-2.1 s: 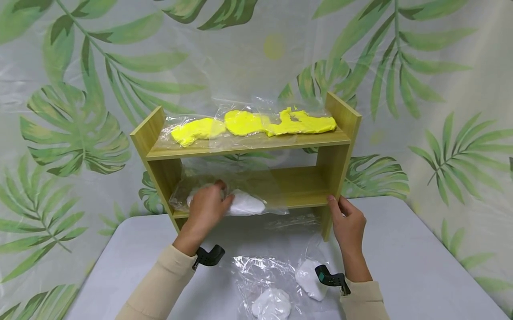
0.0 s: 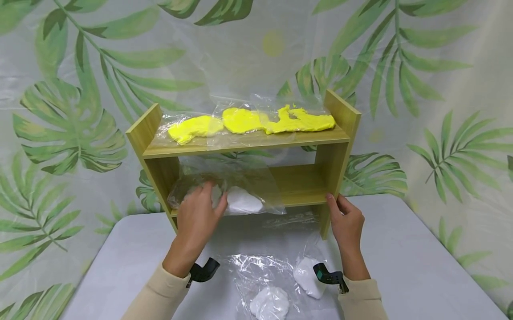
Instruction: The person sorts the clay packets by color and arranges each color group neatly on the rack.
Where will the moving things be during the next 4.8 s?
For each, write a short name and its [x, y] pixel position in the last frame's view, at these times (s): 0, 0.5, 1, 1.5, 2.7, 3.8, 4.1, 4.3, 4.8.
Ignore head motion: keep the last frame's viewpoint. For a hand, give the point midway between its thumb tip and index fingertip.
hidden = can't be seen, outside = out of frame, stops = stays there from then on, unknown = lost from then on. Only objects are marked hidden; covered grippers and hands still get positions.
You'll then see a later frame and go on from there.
white clay in clear bag: [269, 302] [269, 302] [269, 302] [269, 302] [269, 302] [249, 300] [249, 302] [245, 301] [238, 290]
left hand: [225, 191] [230, 225] [235, 269] [234, 282] [246, 299] [238, 288] [234, 299] [228, 301] [231, 283]

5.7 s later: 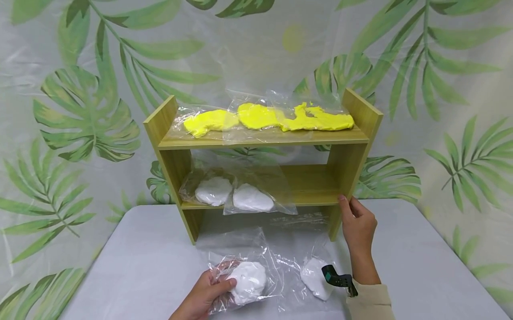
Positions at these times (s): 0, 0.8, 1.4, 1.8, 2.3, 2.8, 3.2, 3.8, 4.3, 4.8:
white clay in clear bag: [248, 281] [261, 299] [274, 302] [281, 291] [281, 248] [282, 212] [282, 194] [272, 184] stops
left hand: [243, 272] [255, 284] [267, 289] [274, 274] [275, 238] [278, 202] [280, 184] [269, 176] [264, 181] [259, 174]

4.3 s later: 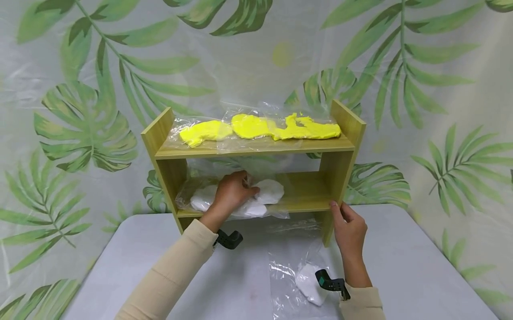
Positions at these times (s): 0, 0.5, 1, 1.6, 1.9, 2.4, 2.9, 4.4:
left hand: [258, 187] [253, 181] [255, 207] [264, 238] [267, 251] [266, 261] [268, 272] [278, 282]

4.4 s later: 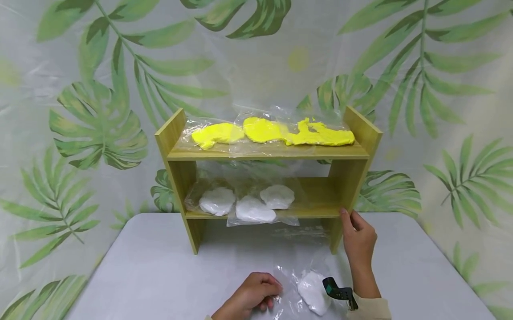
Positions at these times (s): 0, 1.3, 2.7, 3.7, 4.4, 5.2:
white clay in clear bag: [313, 292] [301, 291] [287, 287] [301, 289] [317, 301] [317, 267]
left hand: [285, 288] [284, 278] [275, 275] [285, 275] [298, 283] [300, 255]

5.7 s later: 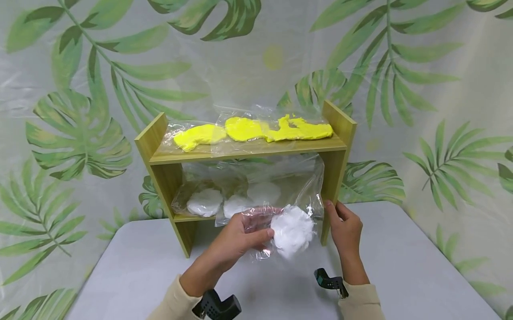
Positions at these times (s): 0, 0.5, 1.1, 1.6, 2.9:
white clay in clear bag: [292, 229] [294, 203] [298, 184] [299, 182] [300, 189]
left hand: [280, 222] [285, 194] [291, 170] [292, 168] [274, 176]

